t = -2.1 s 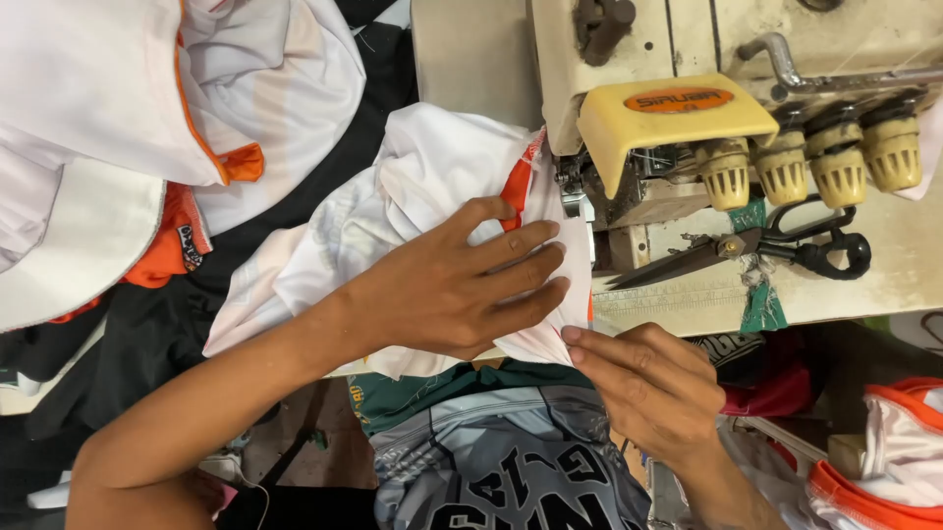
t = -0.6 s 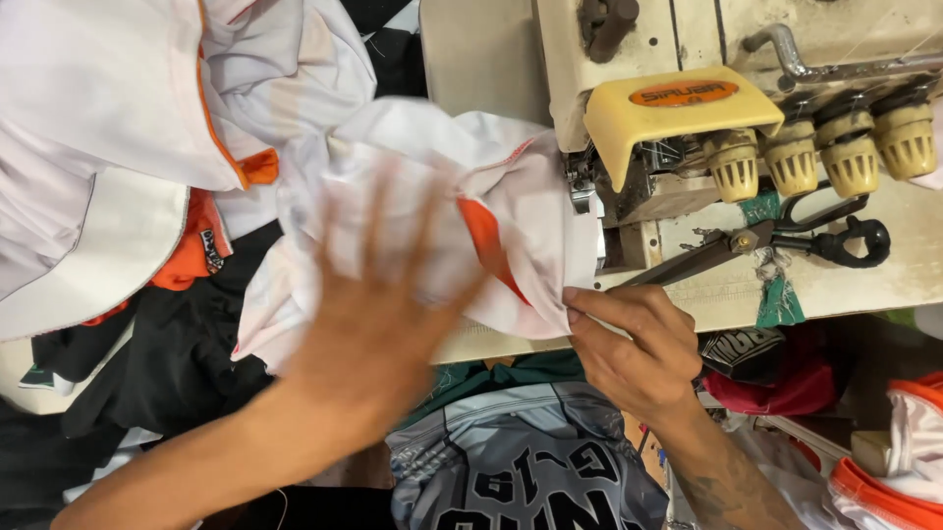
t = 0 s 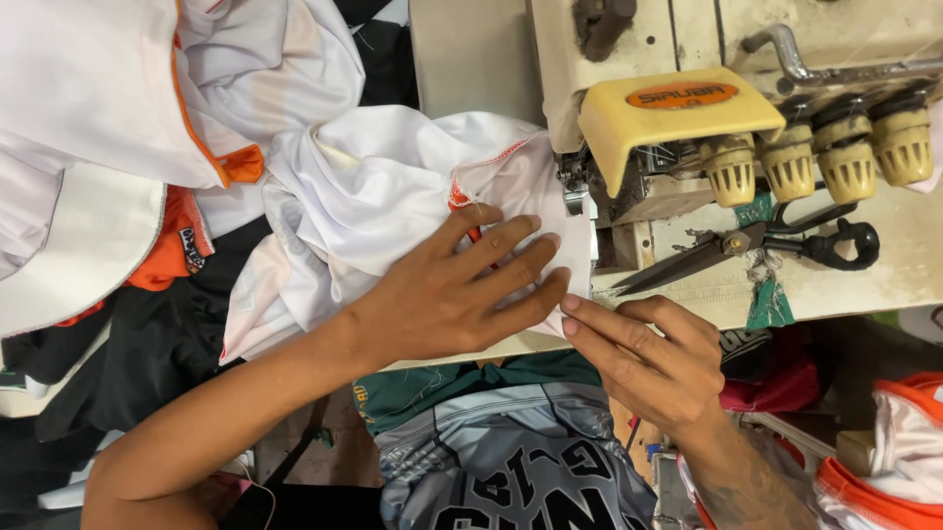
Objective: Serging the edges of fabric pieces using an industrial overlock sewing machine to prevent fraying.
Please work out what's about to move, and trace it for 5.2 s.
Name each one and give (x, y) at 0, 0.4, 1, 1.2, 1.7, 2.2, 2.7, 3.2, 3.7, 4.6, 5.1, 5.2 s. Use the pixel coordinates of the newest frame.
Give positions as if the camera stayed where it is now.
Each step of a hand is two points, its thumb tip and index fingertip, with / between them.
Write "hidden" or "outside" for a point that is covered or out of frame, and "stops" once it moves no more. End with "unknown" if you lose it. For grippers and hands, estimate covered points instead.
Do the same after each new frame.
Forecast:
white jersey with orange and pale pink patches: (405, 213) (402, 201) (393, 272) (386, 280) (374, 276) (373, 317) (379, 259) (417, 231) (411, 215) (395, 251) (403, 235) (405, 231)
left hand: (545, 282)/(554, 276) (540, 297)/(558, 211) (376, 338)/(369, 322) (423, 337)/(394, 292) (391, 223)/(387, 231) (401, 412)/(361, 414) (567, 358)/(561, 247) (544, 294)/(556, 280) (551, 309)/(550, 196) (507, 423)/(446, 399) (551, 272)/(537, 276) (543, 279)/(556, 275)
right hand: (591, 319)/(567, 321) (584, 271)/(581, 269) (574, 273)/(567, 262) (558, 285)/(562, 266) (570, 285)/(567, 270) (529, 294)/(538, 264) (558, 335)/(547, 316) (595, 344)/(569, 347) (598, 269)/(586, 268) (526, 311)/(525, 284) (604, 343)/(570, 341) (607, 341)/(569, 345)

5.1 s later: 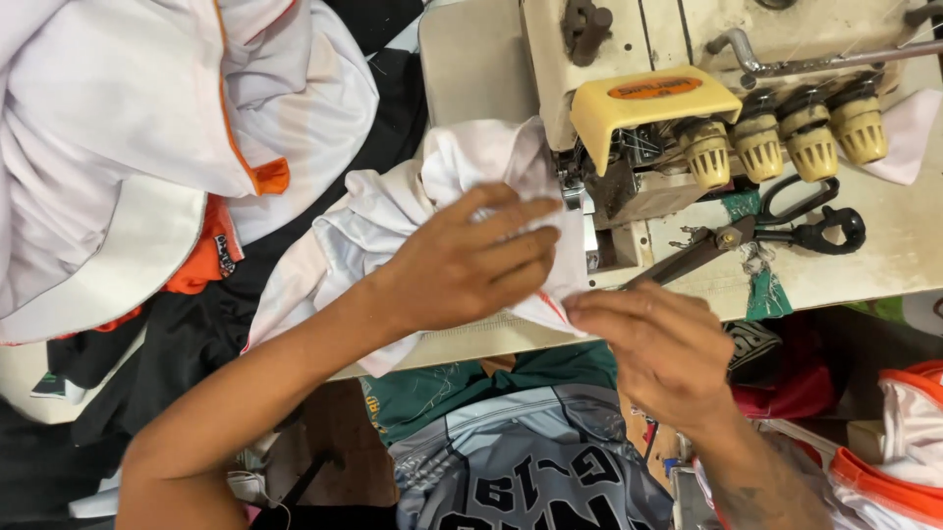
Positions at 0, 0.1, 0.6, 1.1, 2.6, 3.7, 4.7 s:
white jersey with orange and pale pink patches: (420, 228) (421, 223) (434, 219) (422, 214) (431, 203) (410, 171) (469, 204)
left hand: (555, 257)/(543, 261) (548, 261)/(560, 258) (572, 252)/(573, 252) (557, 291)/(567, 251) (560, 262)/(567, 258) (530, 253)/(537, 264) (478, 257)/(451, 234)
right hand: (608, 321)/(576, 320) (611, 318)/(575, 324) (628, 313)/(585, 320) (597, 306)/(590, 306) (613, 315)/(586, 322) (610, 246)/(583, 242) (582, 256)/(569, 246)

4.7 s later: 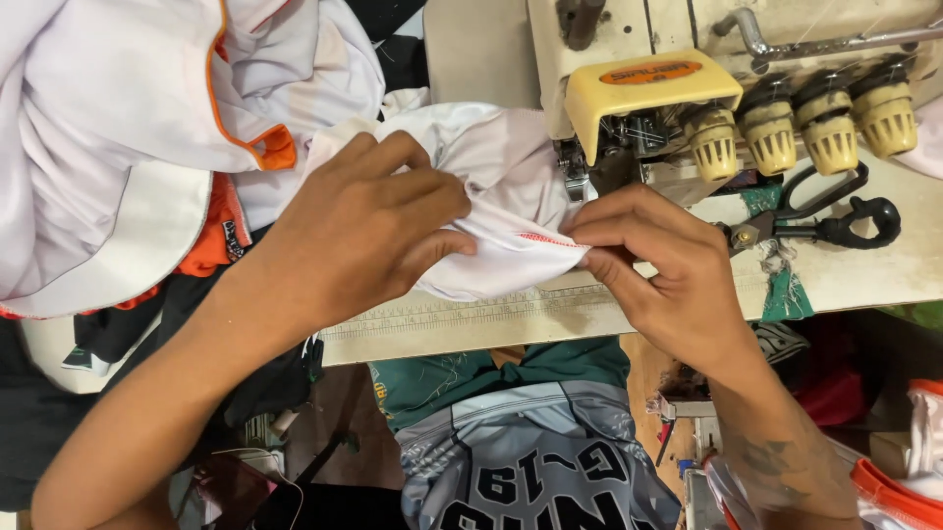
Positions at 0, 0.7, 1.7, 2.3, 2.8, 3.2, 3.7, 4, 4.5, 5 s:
white jersey with orange and pale pink patches: (464, 191) (460, 184) (436, 186) (436, 190) (430, 162) (417, 145) (379, 173) (380, 220) (411, 234) (419, 283)
black-handled tailor's scissors: (766, 230) (766, 230) (766, 230) (766, 230) (766, 230) (766, 230) (766, 230) (755, 243) (668, 248) (620, 227)
left hand: (473, 245)/(447, 222) (451, 263)/(439, 306) (531, 248)/(559, 235) (559, 268)/(570, 258) (528, 226)/(555, 204) (490, 195)/(551, 158) (360, 114)/(411, 89) (406, 172)/(456, 152) (415, 201)/(461, 147) (446, 268)/(459, 253)
right hand: (578, 247)/(565, 237) (545, 269)/(543, 250) (638, 282)/(624, 274) (605, 322)/(607, 317) (599, 276)/(604, 271) (580, 255)/(586, 227) (678, 295)/(675, 243) (708, 267)/(690, 254) (642, 265)/(666, 300) (573, 253)/(612, 250)

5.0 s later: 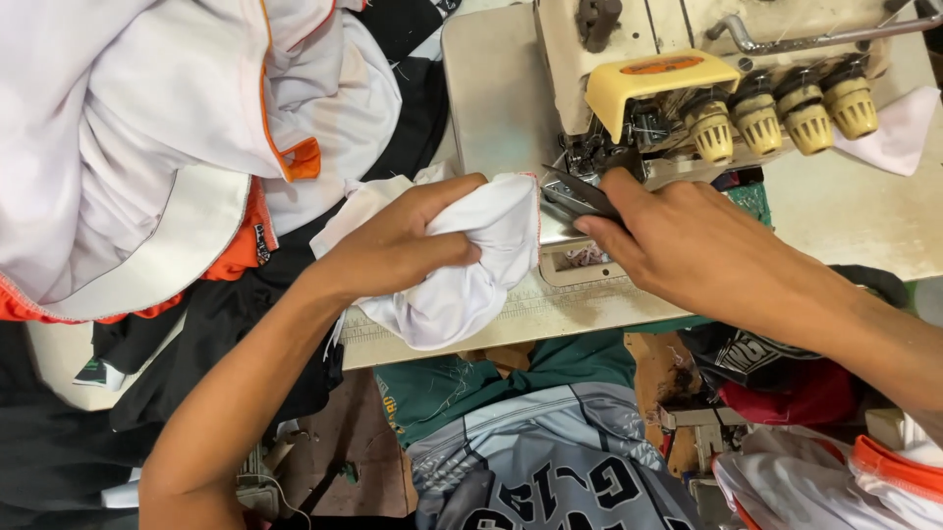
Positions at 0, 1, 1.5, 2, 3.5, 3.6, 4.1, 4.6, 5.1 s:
white jersey with orange and pale pink patches: (449, 265) (406, 253) (419, 300) (277, 178) (393, 282) (400, 283) (417, 271) (439, 229) (438, 224)
black-handled tailor's scissors: (626, 213) (754, 238) (725, 242) (732, 227) stops
left hand: (475, 250)/(486, 237) (359, 257)/(371, 217) (427, 276)/(391, 269) (17, 445)/(77, 359) (430, 346)/(351, 301) (364, 337)/(371, 257) (430, 148)/(373, 144) (571, 242)/(561, 247) (578, 232)/(580, 207)
right hand: (587, 235)/(621, 233) (686, 248)/(676, 257) (656, 274)/(652, 236) (269, 71)/(305, 70) (467, 309)/(454, 295) (485, 316)/(479, 292) (473, 328)/(504, 281) (585, 241)/(587, 248) (596, 285)/(583, 282)

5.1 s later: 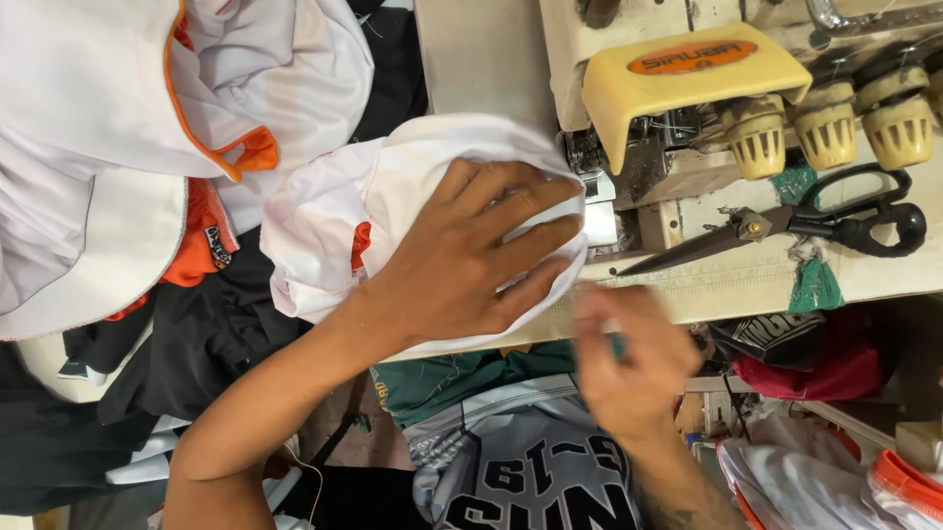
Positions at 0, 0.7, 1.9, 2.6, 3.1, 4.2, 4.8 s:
white jersey with orange and pale pink patches: (420, 221) (443, 224) (465, 230) (453, 213) (453, 213) (453, 213) (458, 204)
small pale pink fabric piece: hidden hidden hidden hidden (583, 438) (480, 450) (562, 379)
left hand: (572, 258)/(577, 226) (595, 201)/(547, 148) (586, 224)/(538, 162) (474, 350)/(455, 333) (597, 478)/(591, 420) (479, 420)/(473, 420) (580, 366)/(578, 323)
right hand: (596, 304)/(580, 302) (665, 268)/(660, 268) (649, 215)/(658, 228) unknown

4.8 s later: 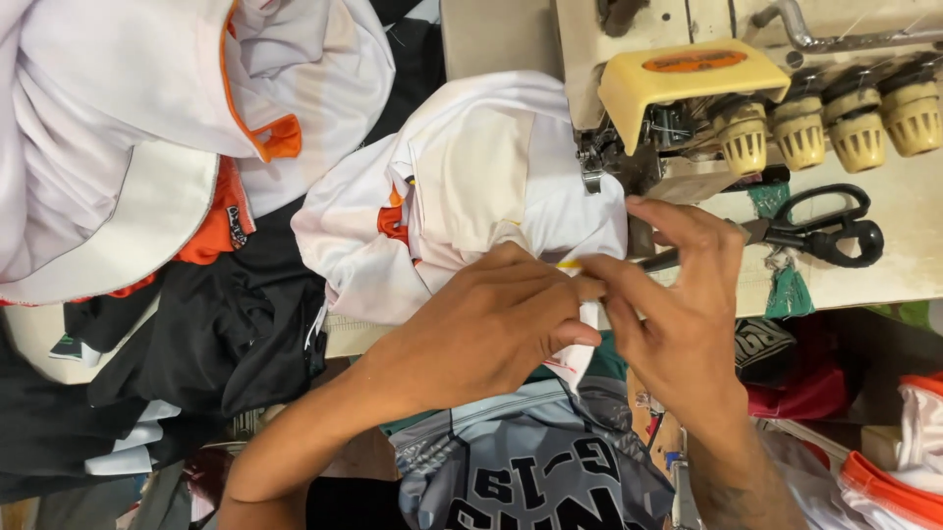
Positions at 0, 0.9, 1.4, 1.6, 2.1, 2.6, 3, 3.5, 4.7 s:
white jersey with orange and pale pink patches: (471, 199) (470, 197) (463, 195) (463, 195) (463, 195) (463, 195) (438, 188) (441, 188) (451, 189)
small pale pink fabric piece: (572, 353) (547, 333) (545, 331) (537, 333) (509, 327) (540, 264) (560, 230) (563, 232) (554, 259)
left hand: (590, 339)/(587, 303) (544, 292)/(548, 302) (533, 340)/(529, 320) (518, 347)/(499, 339) (495, 304)/(512, 284) (540, 195)/(565, 178) (549, 162)/(550, 144) (526, 178)/(548, 155) (542, 195)/(546, 209)
right hand: (611, 267)/(584, 258) (640, 268)/(640, 248) (575, 348)/(581, 328) (573, 340)/(589, 325) (564, 318)/(561, 302) (584, 303)/(599, 244) (609, 238)/(642, 211) (610, 251)/(637, 270) (565, 276)/(582, 271)

